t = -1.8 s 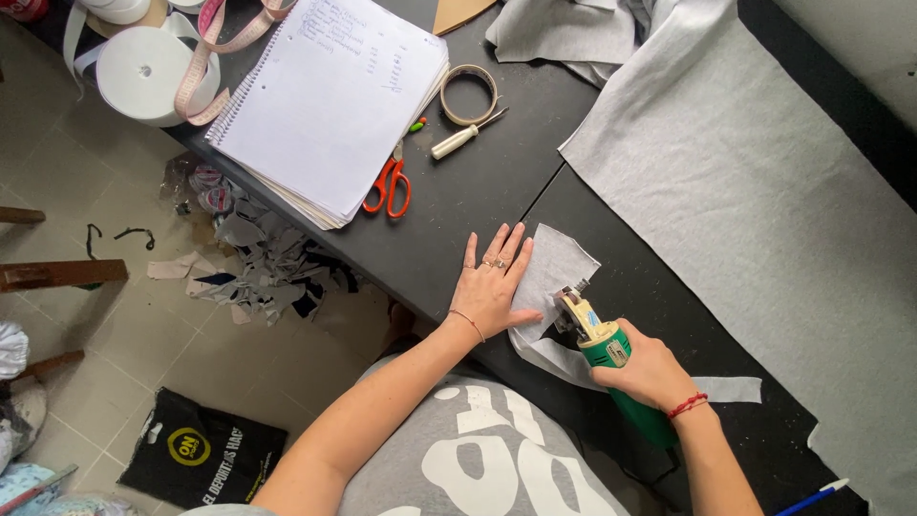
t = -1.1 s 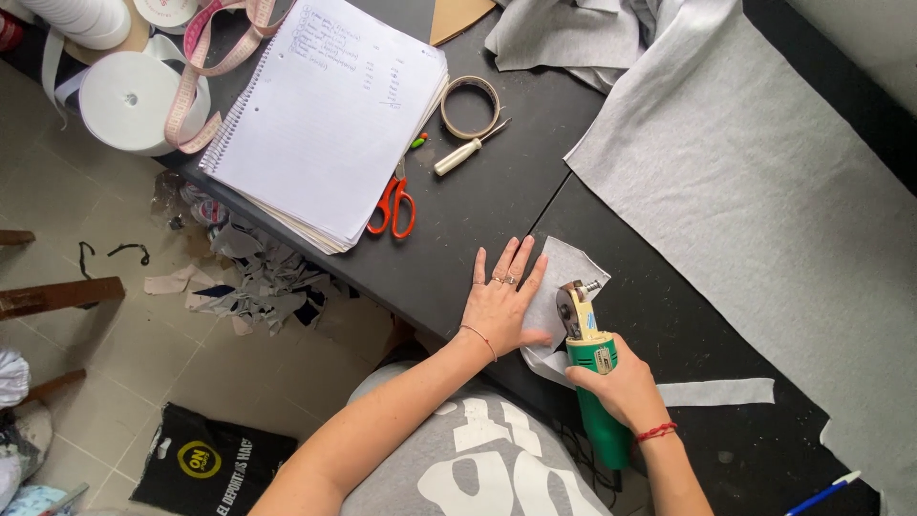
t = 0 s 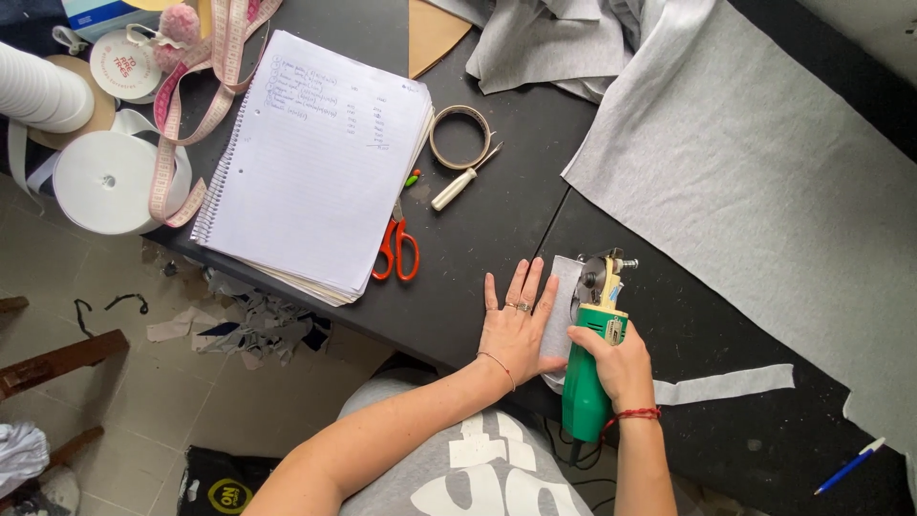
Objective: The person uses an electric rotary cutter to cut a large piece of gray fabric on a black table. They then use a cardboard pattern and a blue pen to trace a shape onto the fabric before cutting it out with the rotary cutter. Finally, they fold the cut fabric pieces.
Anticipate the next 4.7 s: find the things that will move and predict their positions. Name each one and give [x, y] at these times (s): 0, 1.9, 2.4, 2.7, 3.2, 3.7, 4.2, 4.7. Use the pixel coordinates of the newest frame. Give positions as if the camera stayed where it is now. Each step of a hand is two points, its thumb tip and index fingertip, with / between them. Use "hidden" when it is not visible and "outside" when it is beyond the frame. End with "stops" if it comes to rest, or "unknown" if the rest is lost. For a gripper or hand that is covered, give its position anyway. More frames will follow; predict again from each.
green electric rotary cutter: [590, 351] [842, 395] stops
long narrow gray fabric strip: [688, 390] [607, 374] [624, 305] [687, 240] [741, 191] stops
large gray fabric panel: hidden outside outside outside outside outside [619, 46] [644, 358]
left hand: [563, 365]/[557, 276] [545, 312]/[525, 278] [522, 226]/[497, 224] [579, 111]/[563, 94] outside outside unknown
right hand: [563, 328]/[594, 329] [695, 386]/[708, 373] unknown

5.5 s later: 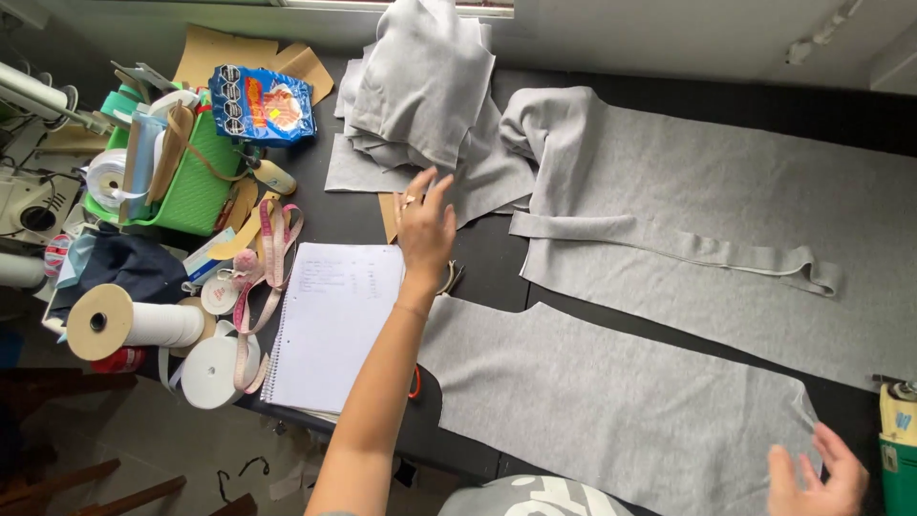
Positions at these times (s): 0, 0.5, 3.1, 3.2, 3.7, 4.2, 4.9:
long narrow gray fabric strip: [676, 247] [676, 247] [676, 247] [676, 247] [676, 247] [676, 247] [717, 249]
large gray fabric panel: [423, 86] [443, 58] [730, 406] stops
small rectangular gray fabric piece: hidden hidden [434, 85] [492, 110] [578, 434] [598, 416] [610, 390]
left hand: [440, 211]/[446, 182] [413, 94]/[415, 96] [430, 112]/[442, 82] [460, 173]/[485, 139] [563, 379]/[571, 379] [584, 371]/[608, 364] [611, 278]/[608, 251]
right hand: [778, 450]/[821, 435] [681, 402]/[686, 379] [720, 403]/[740, 387] [696, 398]/[718, 372] [617, 452]/[613, 413] [632, 446]/[627, 417] [691, 371]/[680, 367]

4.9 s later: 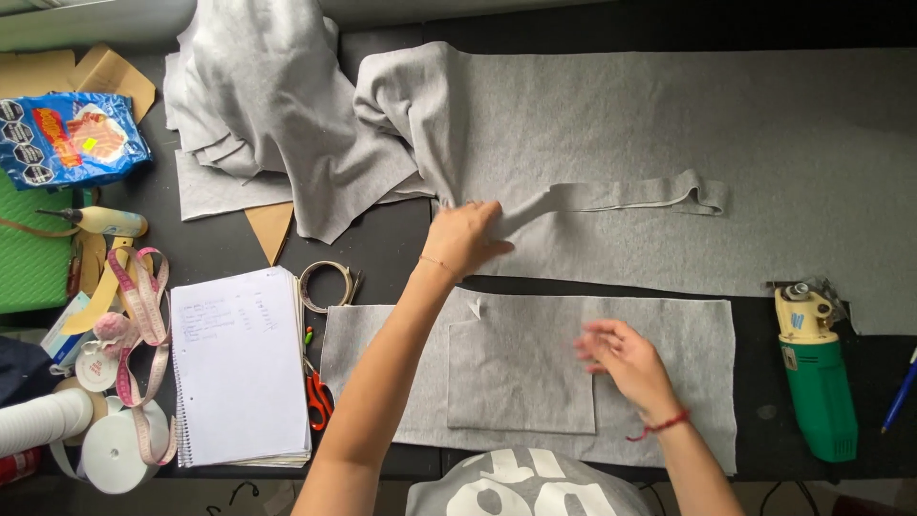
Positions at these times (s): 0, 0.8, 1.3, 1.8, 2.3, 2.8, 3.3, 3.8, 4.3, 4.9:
long narrow gray fabric strip: [602, 195] [572, 394] [537, 393] [548, 412] [531, 413] stops
gray fabric piece with curved edge: [322, 143] [322, 143] [322, 143] [322, 143] [322, 143] [297, 135] outside [510, 477] [618, 503] [601, 375]
left hand: [504, 250]/[494, 222] [443, 416]/[430, 412] [352, 379]/[361, 395] [344, 364]/[352, 378] [300, 280]/[305, 270] [335, 179]/[332, 182] [36, 448]/[118, 389] [331, 404]/[392, 364] [472, 435]/[487, 427] [399, 393]/[403, 413]
right hand: [589, 333]/[584, 326] [709, 330]/[676, 316] [672, 384]/[682, 385] [709, 419]/[764, 412] [690, 393]/[721, 373] [643, 385]/[656, 365] [546, 378]/[572, 273] [606, 453]/[596, 432] outside/[773, 501] [804, 423]/[847, 390]

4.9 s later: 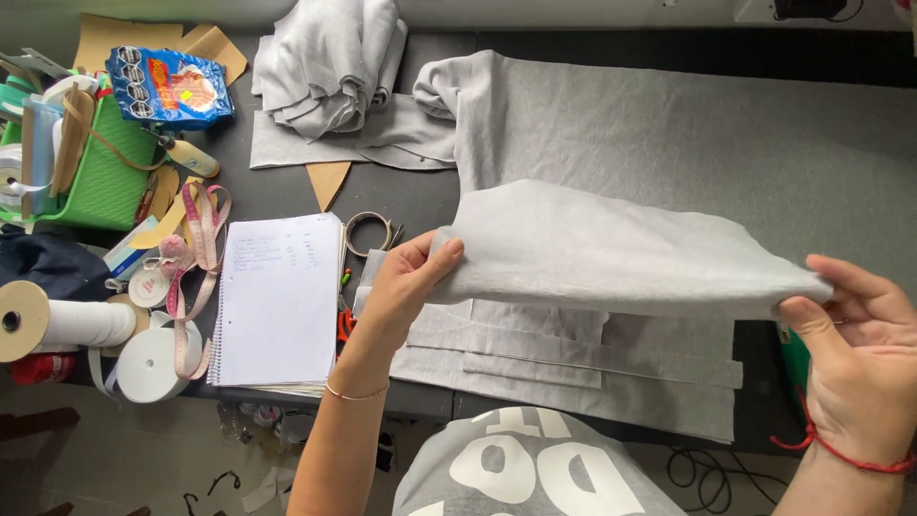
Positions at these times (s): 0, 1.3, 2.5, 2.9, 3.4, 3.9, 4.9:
gray fabric piece with curved edge: [616, 255] [548, 275] [548, 275] [548, 275] [548, 275] [548, 275] hidden
bunch of small gray fabric pieces: hidden [369, 137] [564, 302] [547, 350] stops
blue pen: [903, 372] [903, 372] [903, 372] [903, 372] [903, 372] [903, 372] outside
left hand: [454, 242]/[452, 266] [416, 121]/[413, 140] [422, 262]/[424, 253] [419, 340]/[388, 306] [396, 350]/[385, 318] [396, 323]/[361, 319] [656, 385]/[671, 336]
right hand: [781, 292]/[815, 265] [588, 365]/[575, 346] [663, 330]/[667, 301] [671, 376]/[689, 376] [610, 407]/[617, 401] [704, 448]/[702, 431] [884, 396]/[882, 399]

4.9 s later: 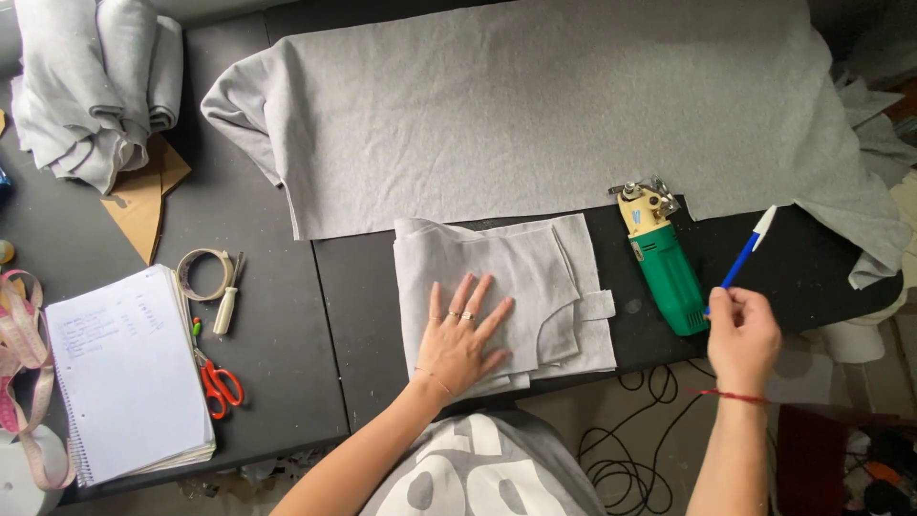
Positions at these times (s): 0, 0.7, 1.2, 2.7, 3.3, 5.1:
large gray fabric panel: [480, 294] [345, 350] [345, 350] [345, 350] [345, 350] [74, 234]
blue pen: [742, 258] [475, 343] [468, 351] [358, 441] [355, 462] hidden
roll of masking tape: [205, 274] [205, 274] [193, 248] [391, 405] [369, 358] [298, 317]
left hand: [512, 349]/[513, 298] [273, 338]/[265, 305] [208, 254]/[202, 264] [382, 417]/[380, 421] [363, 378]/[361, 388] [27, 237]/[58, 196]
right hand: [719, 293]/[720, 295] [482, 305]/[477, 284] [480, 302]/[487, 270] [384, 370]/[405, 415] [370, 374]/[367, 363] [492, 267]/[496, 262]

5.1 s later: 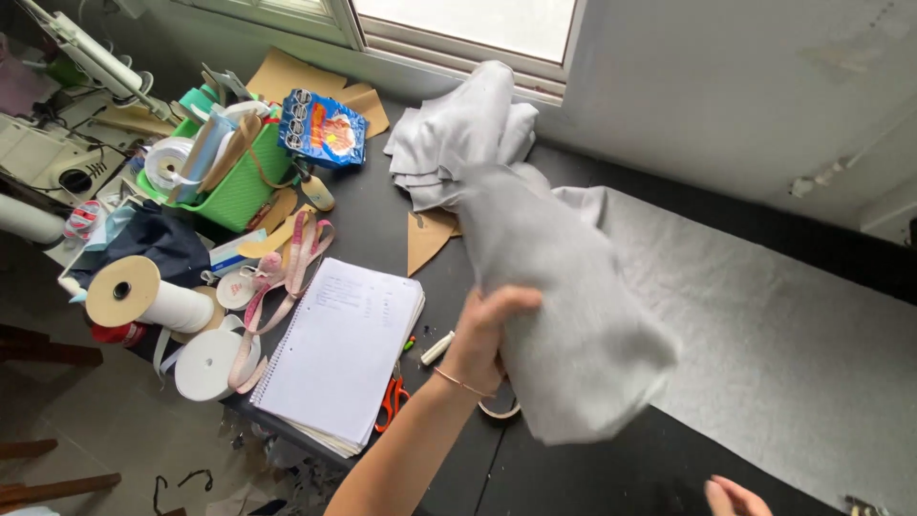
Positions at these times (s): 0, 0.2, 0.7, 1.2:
large gray fabric panel: [566, 315] [420, 59] [436, 82] [421, 96]
pile of folded gray fabric: [461, 132] [461, 132] [461, 132] [420, 11]
left hand: [540, 300]/[541, 270] [411, 77]/[404, 72] [486, 117]/[490, 108] [411, 115]/[420, 99]
right hand: [710, 483]/[712, 479] [593, 354]/[591, 349] [533, 178]/[533, 176] [510, 114]/[485, 115]

